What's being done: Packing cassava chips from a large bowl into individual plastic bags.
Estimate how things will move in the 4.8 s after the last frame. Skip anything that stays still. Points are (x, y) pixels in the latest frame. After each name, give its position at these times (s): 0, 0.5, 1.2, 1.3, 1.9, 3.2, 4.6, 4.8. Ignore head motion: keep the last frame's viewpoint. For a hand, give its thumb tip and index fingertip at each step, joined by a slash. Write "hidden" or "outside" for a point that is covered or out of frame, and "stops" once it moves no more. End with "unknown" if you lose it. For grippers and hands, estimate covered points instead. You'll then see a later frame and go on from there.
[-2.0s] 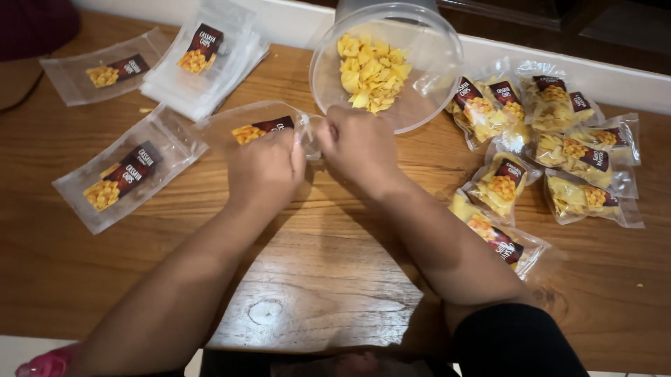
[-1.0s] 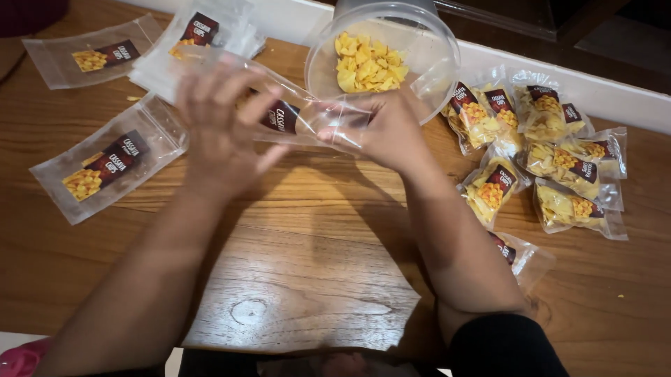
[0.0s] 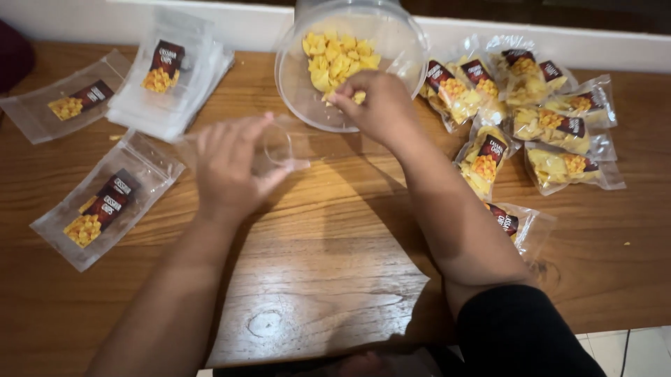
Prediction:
clear cassava chips zip bag: (246, 147) (251, 158) (247, 162) (247, 162) (242, 163) (239, 162) (303, 160) (315, 146)
left hand: (296, 163)/(269, 118) (303, 172)/(288, 126) (298, 176)/(286, 129) (295, 179)/(286, 129) (294, 178)/(282, 129) (289, 179)/(279, 128) (356, 153)/(328, 108) (368, 143)/(345, 94)
right hand: (327, 97)/(340, 109) (330, 76)/(340, 68) (351, 99)/(342, 28) (345, 116)/(336, 43) (356, 75)/(346, 58) (349, 78)/(335, 51) (373, 104)/(370, 83) (380, 109)/(376, 87)

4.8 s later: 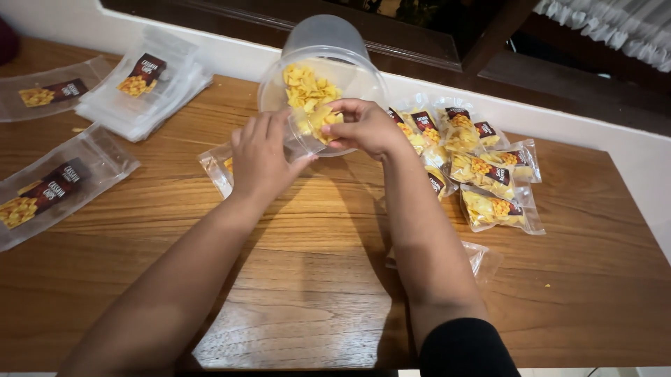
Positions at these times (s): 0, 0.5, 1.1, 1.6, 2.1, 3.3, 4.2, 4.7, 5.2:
clear cassava chips zip bag: (260, 155) (282, 135) (264, 123) (154, 128) (213, 157) (237, 158) (211, 159) (216, 153) (221, 151)
handful of yellow cassava chips: (321, 121) (315, 112) (287, 114) hidden hidden hidden hidden hidden hidden
handful of yellow cassava chips: hidden hidden hidden hidden hidden hidden (248, 144) (219, 160) (220, 161)
left hand: (311, 159)/(290, 112) (323, 140)/(305, 94) (305, 140)/(274, 85) (198, 124)/(145, 79) (258, 170)/(227, 125) (274, 177)/(262, 137) (262, 166)/(227, 114) (271, 168)/(232, 121) (265, 165)/(234, 122)
right hand: (322, 130)/(322, 113) (320, 114)/(323, 96) (307, 95)/(293, 74) (290, 145)/(295, 130) (309, 111)/(309, 104) (303, 124)/(308, 105) (251, 135)/(254, 121) (306, 137)/(309, 98) (317, 121)/(310, 108)

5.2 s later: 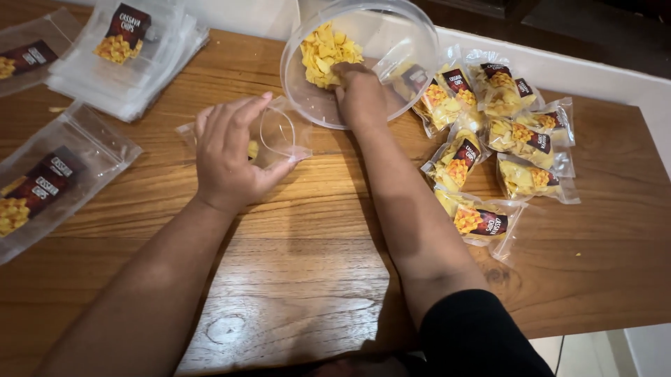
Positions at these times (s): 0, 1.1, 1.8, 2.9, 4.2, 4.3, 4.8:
clear cassava chips zip bag: (252, 138) (241, 143) (191, 137) (249, 129) (262, 153) (262, 156) (233, 153)
handful of yellow cassava chips: hidden (307, 110) (199, 135) hidden hidden hidden hidden
left hand: (301, 151)/(266, 101) (300, 151)/(269, 97) (173, 91)/(132, 45) (286, 160)/(262, 95) (309, 175)/(309, 121) (306, 174)/(307, 119) (286, 153)/(267, 100)
right hand: (342, 88)/(333, 70) (295, 111)/(289, 87) (338, 118)/(331, 79) (340, 112)/(333, 106) (328, 46)/(326, 41) (331, 28)/(331, 35) (333, 62)/(338, 43)

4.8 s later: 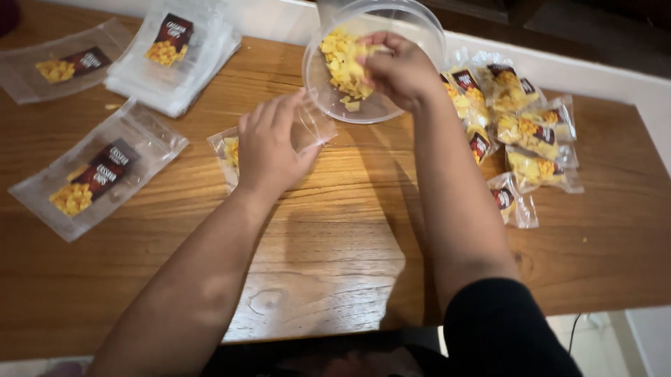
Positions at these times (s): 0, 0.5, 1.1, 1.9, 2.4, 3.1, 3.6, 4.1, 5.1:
clear cassava chips zip bag: (273, 141) (282, 145) (271, 108) (306, 131) (300, 129) (275, 130) (269, 123) (262, 133) (259, 101)
handful of yellow cassava chips: (364, 61) (307, 134) (268, 122) (301, 135) (297, 136) hidden hidden hidden hidden
handful of yellow cassava chips: hidden hidden hidden hidden (360, 69) (322, 82) (315, 85) (300, 108) (256, 103)
left hand: (318, 142)/(304, 95) (326, 151)/(307, 92) (305, 114)/(265, 69) (336, 143)/(315, 101) (327, 142)/(311, 100) (316, 128)/(283, 87) (314, 119)/(272, 83) (313, 128)/(278, 87) (287, 96)/(234, 61)
right hand: (359, 62)/(362, 46) (335, 119)/(319, 115) (349, 108)/(357, 118) (361, 85)/(340, 64) (360, 63)/(358, 48) (323, 79)/(316, 59) (313, 82)/(314, 69) (301, 108)/(300, 97) (334, 132)/(313, 115)

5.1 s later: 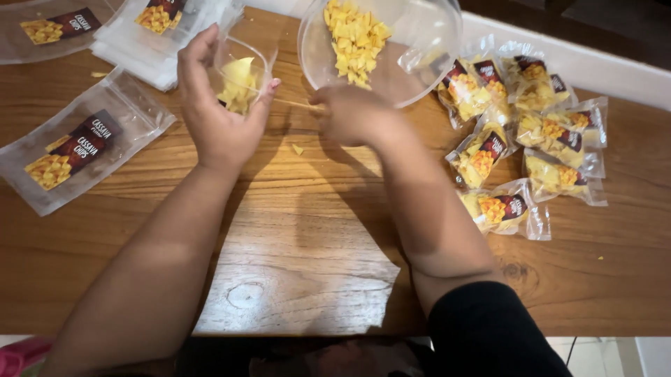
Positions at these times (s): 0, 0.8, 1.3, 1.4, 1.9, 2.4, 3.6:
clear cassava chips zip bag: (241, 80) (250, 84) (250, 86) (251, 87) (254, 89) (279, 112) (288, 106)
handful of yellow cassava chips: (238, 82) (248, 86) (248, 88) (247, 89) (251, 91) (288, 114) (293, 101)
left hand: (276, 76)/(211, 30) (283, 89)/(229, 37) (285, 87)/(227, 36) (287, 87)/(229, 37) (285, 93)/(234, 43) (316, 123)/(293, 71) (318, 119)/(292, 90)
right hand: (330, 120)/(311, 100) (347, 132)/(327, 117) (293, 166)/(278, 151) (289, 169)/(277, 155) (285, 158)/(281, 166) (316, 104)/(317, 89) (362, 69)/(354, 72)

